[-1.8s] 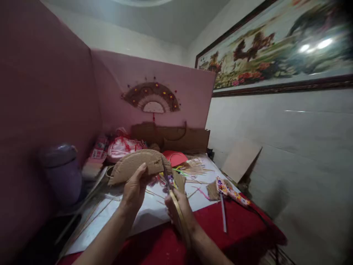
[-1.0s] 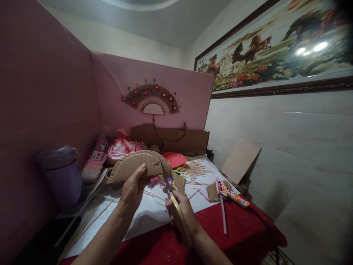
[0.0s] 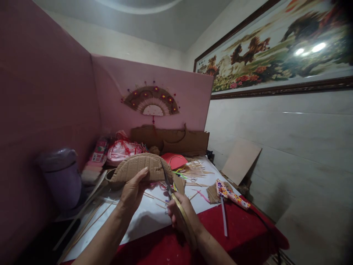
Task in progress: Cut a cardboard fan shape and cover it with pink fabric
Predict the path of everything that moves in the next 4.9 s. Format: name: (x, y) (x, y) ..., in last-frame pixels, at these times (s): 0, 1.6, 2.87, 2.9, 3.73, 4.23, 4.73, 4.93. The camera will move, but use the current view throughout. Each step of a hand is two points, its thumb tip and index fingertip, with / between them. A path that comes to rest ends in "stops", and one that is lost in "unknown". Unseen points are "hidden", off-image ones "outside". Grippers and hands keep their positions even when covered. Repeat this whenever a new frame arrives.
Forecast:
left hand: (149, 170)/(150, 169) (153, 171)/(152, 171) (151, 172)/(148, 177) (151, 172)/(148, 177) (150, 173)/(146, 182) (151, 175)/(145, 184) (147, 175)/(142, 185) (150, 177)/(145, 188)

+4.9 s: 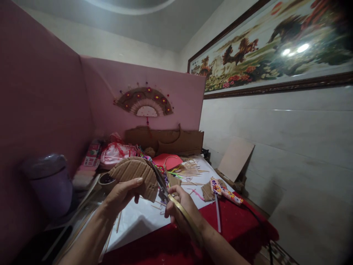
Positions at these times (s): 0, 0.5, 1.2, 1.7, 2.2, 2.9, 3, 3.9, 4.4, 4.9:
fan-shaped brown cardboard piece: (136, 173) (140, 176) (131, 174) (147, 184) (137, 175) (134, 174) (135, 174) (136, 174) (138, 172) (135, 170)
gold-handled scissors: (170, 197) (172, 204) (195, 212) (174, 172) (182, 186) (176, 216) (176, 216) (177, 224) (172, 224) (187, 229)
left hand: (143, 179)/(139, 191) (147, 184)/(144, 195) (133, 177)/(132, 175) (151, 190)/(142, 201) (139, 179)/(134, 185) (134, 178)/(133, 176) (134, 178)/(133, 175) (135, 176)/(136, 174) (138, 175)/(138, 172) (141, 175)/(140, 181)
right hand: (165, 202)/(168, 195) (166, 213)/(167, 200) (184, 221)/(181, 211) (162, 182)/(166, 171) (174, 191)/(171, 187) (165, 235)/(168, 218) (167, 235)/(169, 217) (168, 253)/(171, 220) (161, 242)/(167, 224) (186, 240)/(181, 235)

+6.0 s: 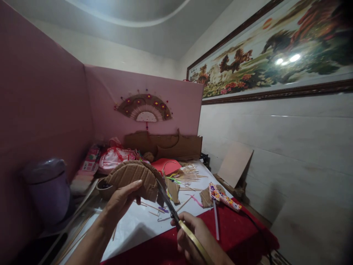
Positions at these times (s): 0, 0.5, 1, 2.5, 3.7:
fan-shaped brown cardboard piece: (136, 177) (143, 181) (144, 182) (144, 185) (143, 192)
gold-handled scissors: (179, 222) (175, 212) hidden (176, 210) (174, 212)
left hand: (142, 182)/(140, 191) (149, 186)/(144, 200) (152, 189)/(147, 203) (148, 191)/(142, 203) (147, 200)/(141, 211)
right hand: (180, 230)/(172, 227) (162, 218)/(172, 209) unknown

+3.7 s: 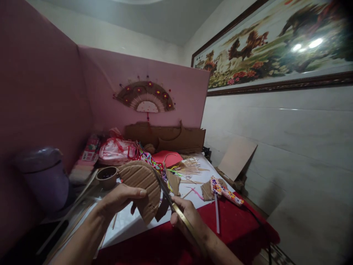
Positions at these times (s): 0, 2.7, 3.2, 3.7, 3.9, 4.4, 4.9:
fan-shaped brown cardboard piece: (142, 185) (143, 207) (143, 209) (144, 213) (145, 214) (144, 208) (143, 188)
gold-handled scissors: (174, 206) (171, 208) (172, 204) (173, 204) (174, 205) (175, 206) (193, 200)
left hand: (145, 193)/(140, 203) (137, 220)/(144, 209) (136, 224)/(145, 212) (137, 229)/(146, 219) (139, 231)/(148, 219) (137, 221)/(143, 214) (146, 198)/(148, 201)
right hand: (170, 217)/(167, 213) (163, 222)/(163, 215) (167, 221)/(168, 211) (170, 220)/(170, 208) (170, 223)/(171, 209) (174, 224)/(172, 213) (180, 209)/(182, 194)

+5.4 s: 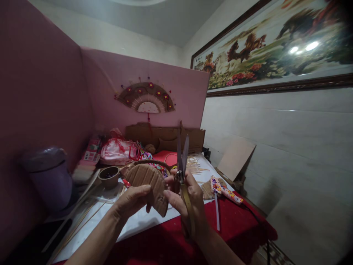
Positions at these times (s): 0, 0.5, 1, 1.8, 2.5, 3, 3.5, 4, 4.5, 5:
fan-shaped brown cardboard piece: (148, 183) (142, 178) (141, 177) (143, 179) (144, 184) (142, 186) (145, 193) (145, 195) (144, 196) (146, 199)
gold-handled scissors: (183, 184) (177, 201) (176, 207) (175, 213) (175, 212) (173, 215) (174, 214) (174, 214) (176, 216) (175, 218)
left hand: (151, 187)/(151, 197) (144, 182)/(142, 190) (146, 181)/(146, 189) (147, 185)/(148, 193) (147, 193)/(147, 201) (145, 195)/(144, 200) (146, 201)/(147, 200) (143, 204)/(144, 203) (142, 206)/(142, 206) (143, 210)/(146, 209)
right hand: (165, 191)/(172, 177) (162, 211)/(167, 195) (164, 223)/(168, 209) (163, 223)/(167, 214) (165, 223)/(169, 213) (164, 225)/(168, 218) (162, 226)/(170, 216) (163, 225)/(170, 217) (165, 234)/(173, 220) (162, 230)/(173, 224)

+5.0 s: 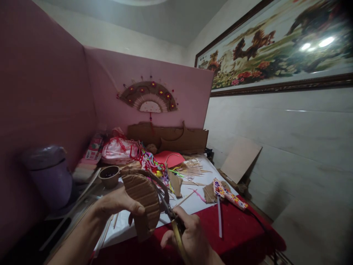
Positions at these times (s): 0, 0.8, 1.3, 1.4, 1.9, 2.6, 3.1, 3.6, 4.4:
fan-shaped brown cardboard piece: (144, 202) (153, 220) (149, 207) (148, 203) (145, 202) (135, 194) (139, 200) (139, 200) (141, 203)
gold-handled scissors: (174, 222) (186, 184) (169, 179) (170, 177) (172, 181) (179, 216) (174, 208) stops
left hand: (140, 213)/(144, 212) (147, 234)/(156, 221) (153, 200)/(161, 192) (152, 187)/(159, 184) (153, 185)/(157, 185) (142, 174)/(143, 175) (147, 179)/(149, 180) (148, 180)/(149, 182) (152, 184)/(153, 186)
right hand: (160, 235)/(172, 229) (169, 194)/(172, 180) (155, 196)/(161, 177) (154, 192)/(161, 176) (158, 189)/(166, 176) (179, 227)/(174, 224) (168, 223)/(169, 212) (164, 221)/(165, 210) (165, 219)/(166, 212)

